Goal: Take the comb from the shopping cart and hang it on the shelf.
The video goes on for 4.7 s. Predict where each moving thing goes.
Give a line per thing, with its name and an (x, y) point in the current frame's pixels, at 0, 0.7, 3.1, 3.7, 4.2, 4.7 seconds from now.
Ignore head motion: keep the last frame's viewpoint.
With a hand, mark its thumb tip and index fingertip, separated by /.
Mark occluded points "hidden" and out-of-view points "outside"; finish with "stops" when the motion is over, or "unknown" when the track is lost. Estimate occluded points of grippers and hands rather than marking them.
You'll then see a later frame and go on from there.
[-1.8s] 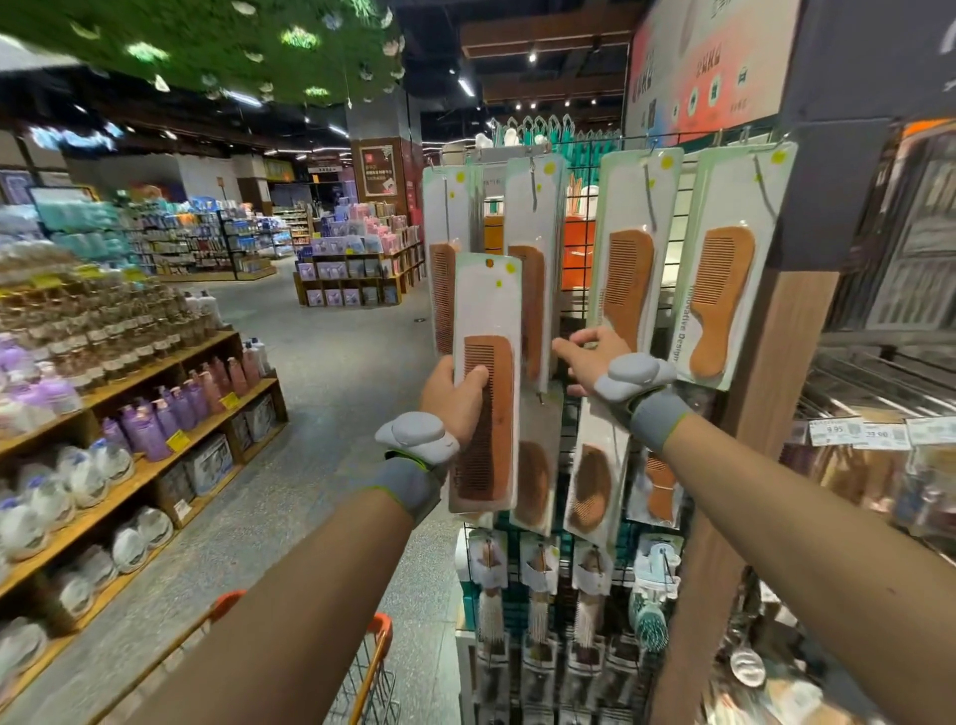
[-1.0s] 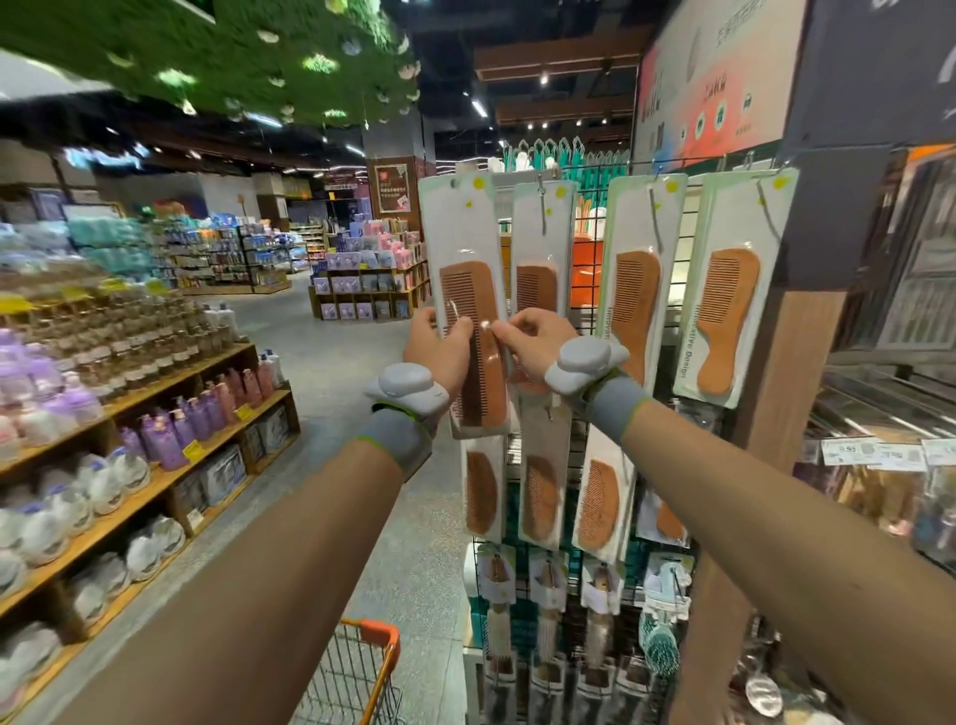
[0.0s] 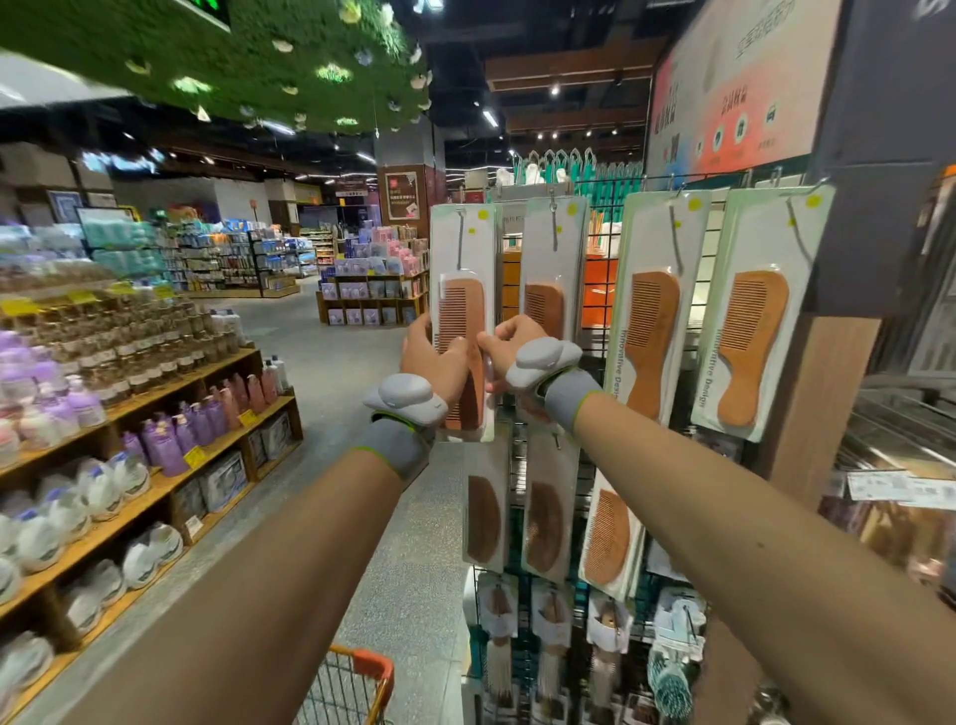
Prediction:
left hand: (460, 336)/(444, 313) (462, 345)/(456, 332) outside outside outside outside
right hand: (478, 333)/(492, 344) (465, 360)/(477, 375) outside outside outside outside

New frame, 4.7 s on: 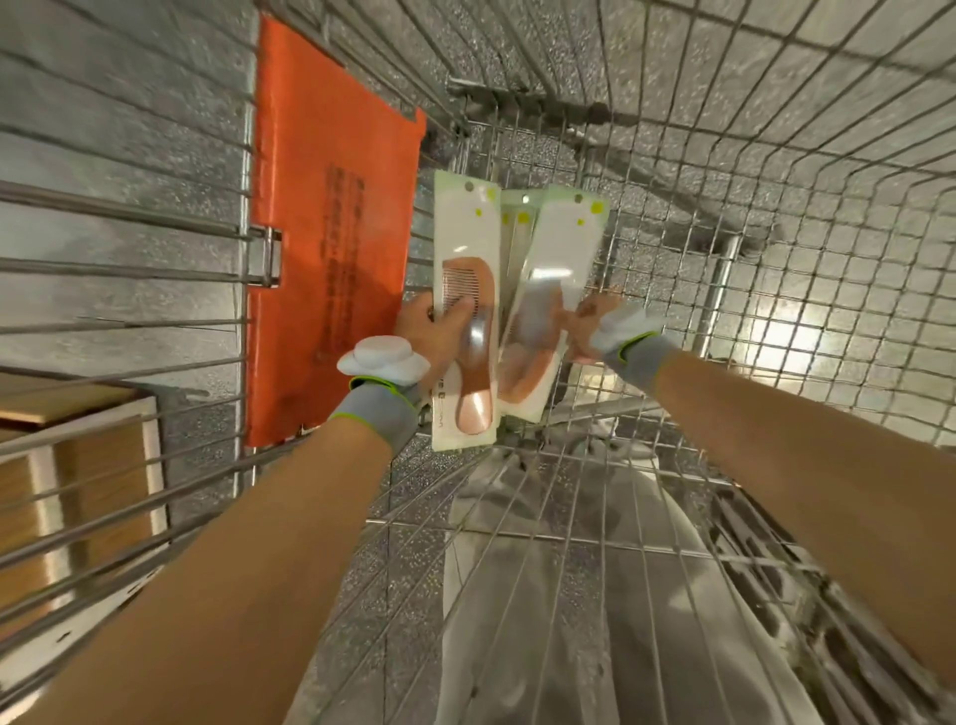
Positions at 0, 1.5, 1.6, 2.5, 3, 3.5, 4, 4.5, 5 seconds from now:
packaged wooden comb with handle: hidden hidden hidden hidden hidden (554, 286) (634, 298) (628, 307) (628, 310)
packaged wooden comb with handle: hidden (580, 306) (580, 308) (608, 299) (604, 303) (624, 279) (605, 256) (599, 260) (599, 252)
left hand: (467, 295)/(468, 301) (471, 302)/(444, 280) (463, 296)/(463, 296) (493, 279)/(487, 265) (473, 285)/(466, 283) (529, 264)/(535, 252) (508, 285)/(488, 285) (511, 310)/(481, 291) (535, 298)/(460, 268)
right hand: (553, 314)/(562, 327) (577, 312)/(579, 305) (578, 314)/(580, 304) (599, 292)/(598, 290) (598, 296)/(604, 296) (609, 234)/(608, 267) (609, 304)/(622, 295) (606, 313)/(624, 303) (607, 311)/(630, 300)

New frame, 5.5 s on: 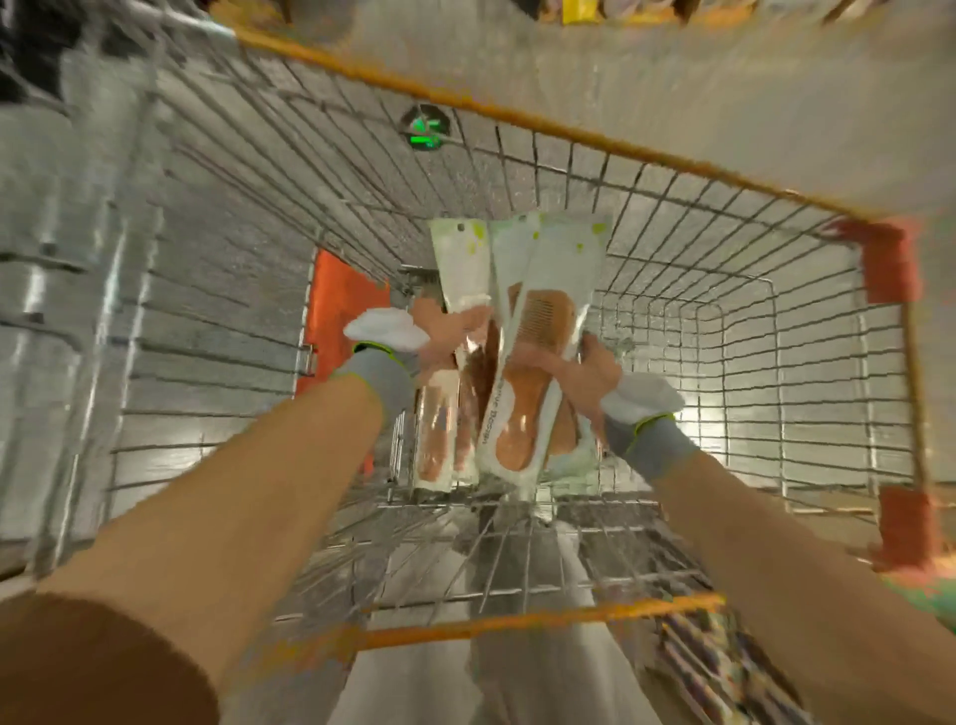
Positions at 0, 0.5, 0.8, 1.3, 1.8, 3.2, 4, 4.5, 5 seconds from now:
packaged wooden comb with handle: (541, 356) (829, 418) outside hidden hidden hidden hidden hidden hidden
packaged wooden comb with handle: (511, 299) (889, 308) hidden hidden hidden hidden hidden hidden hidden
left hand: (495, 305)/(463, 316) (742, 260)/(710, 398) unknown
right hand: (506, 345)/(540, 338) (793, 398)/(827, 365) outside unknown

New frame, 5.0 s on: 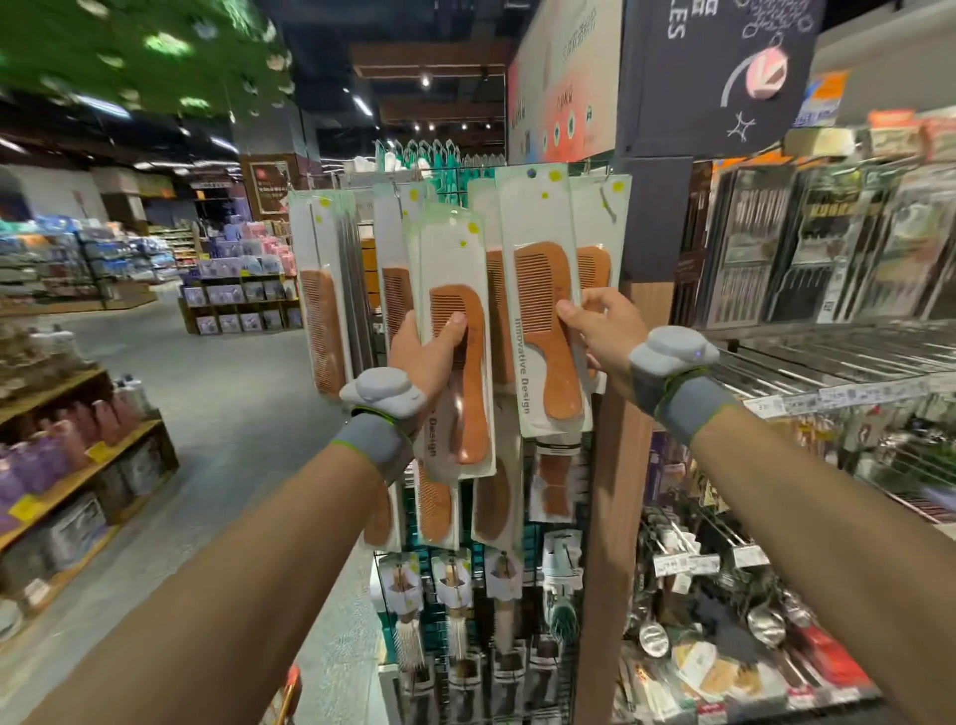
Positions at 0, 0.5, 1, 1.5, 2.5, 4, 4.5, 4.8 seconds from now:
packaged wooden comb with handle: (544, 303) (518, 295) (509, 291) (494, 300) stops
packaged wooden comb with handle: (456, 347) (455, 341) (465, 355) (519, 356) (607, 300) (586, 294) stops
packaged curved wooden comb: hidden hidden hidden hidden (520, 326) (505, 489) (457, 587) (431, 549)
packaged curved wooden comb: hidden hidden hidden hidden hidden (467, 439) (395, 614) (372, 599)
left hand: (466, 306)/(448, 307) (468, 299)/(437, 303) (466, 318)/(458, 317) (515, 318)/(519, 322) (510, 296)/(510, 290) (504, 458)/(495, 456) (400, 573)/(410, 575) (376, 560)/(381, 559)
right hand: (556, 300)/(564, 299) (520, 283)/(530, 299) (505, 298)/(525, 310) (524, 339)/(544, 337) (620, 287)/(623, 292) (520, 462)/(524, 483) (465, 562)/(476, 564) (441, 530)/(446, 530)

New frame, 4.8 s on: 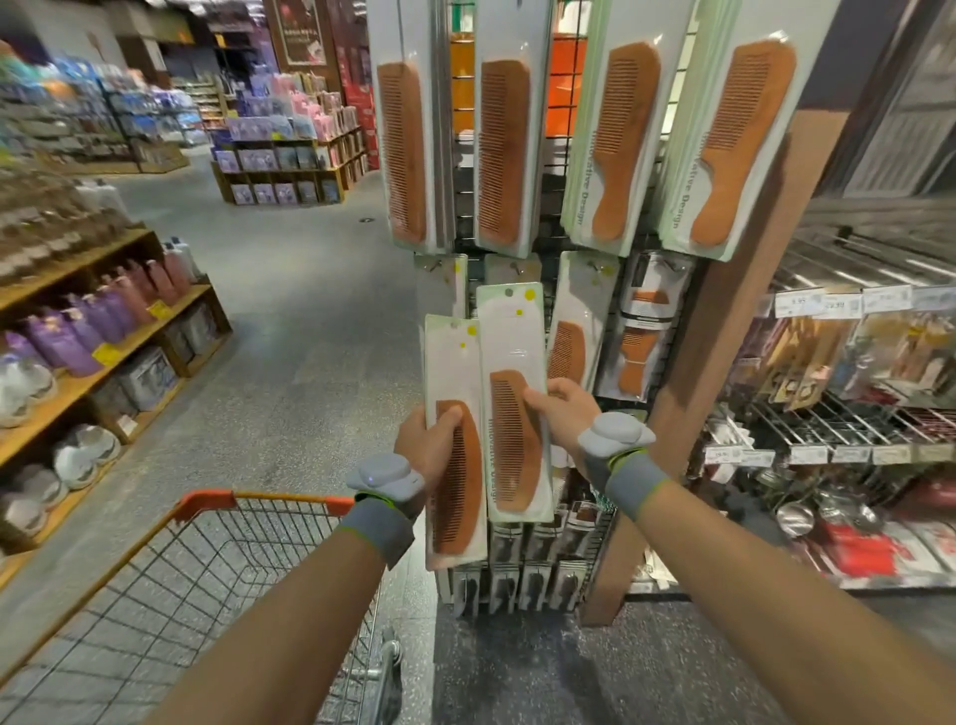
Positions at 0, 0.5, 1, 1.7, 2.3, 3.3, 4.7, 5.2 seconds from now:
packaged curved wooden comb: (515, 404) (514, 376) (514, 379) (524, 374) (512, 347) (511, 332) stops
packaged curved wooden comb: (454, 444) (456, 421) (454, 406) (462, 396) (467, 395) (443, 383) (438, 343) (435, 337)
left hand: (459, 409)/(462, 409) (458, 387)/(460, 389) (455, 373)/(459, 373) (464, 364)/(465, 366) (463, 367)/(469, 368) (432, 360)/(432, 350) (423, 353)/(415, 352) (377, 453)/(380, 447)
right hand: (525, 387)/(529, 388) (521, 366)/(528, 369) (517, 365)/(520, 366) (532, 358)/(532, 359) (514, 326)/(525, 350) (450, 355)/(459, 364) (459, 346)/(456, 366) (404, 442)/(408, 449)

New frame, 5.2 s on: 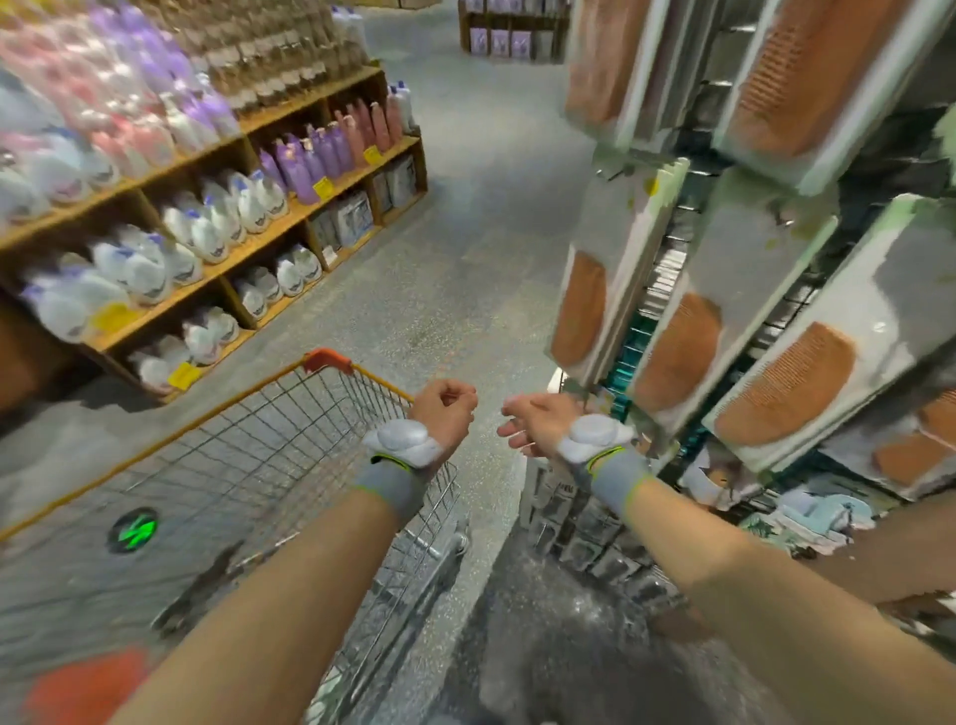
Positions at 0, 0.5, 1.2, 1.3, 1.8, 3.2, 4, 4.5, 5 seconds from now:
packaged curved wooden comb: hidden (223, 637) (223, 637) (223, 637) (247, 652) (281, 572) (292, 560) (267, 558) (188, 566)
packaged dark wooden comb: hidden hidden hidden hidden (277, 596) (277, 596) (292, 636) (279, 609) (214, 588)
left hand: (472, 397)/(476, 393) (279, 532)/(283, 534) (224, 669)/(220, 666) (236, 662)/(244, 666) (287, 666)/(260, 691) (263, 632)/(267, 645) (292, 628)/(279, 652) (267, 604)/(270, 617) (194, 562)/(208, 578)
right hand: (506, 399)/(505, 412) (329, 485)/(330, 491) (294, 571)/(287, 576) (284, 581)/(284, 587) (304, 593)/(304, 597) (324, 582)/(319, 572) (325, 564)/(324, 564) (285, 564)/(306, 563) (231, 553)/(244, 560)

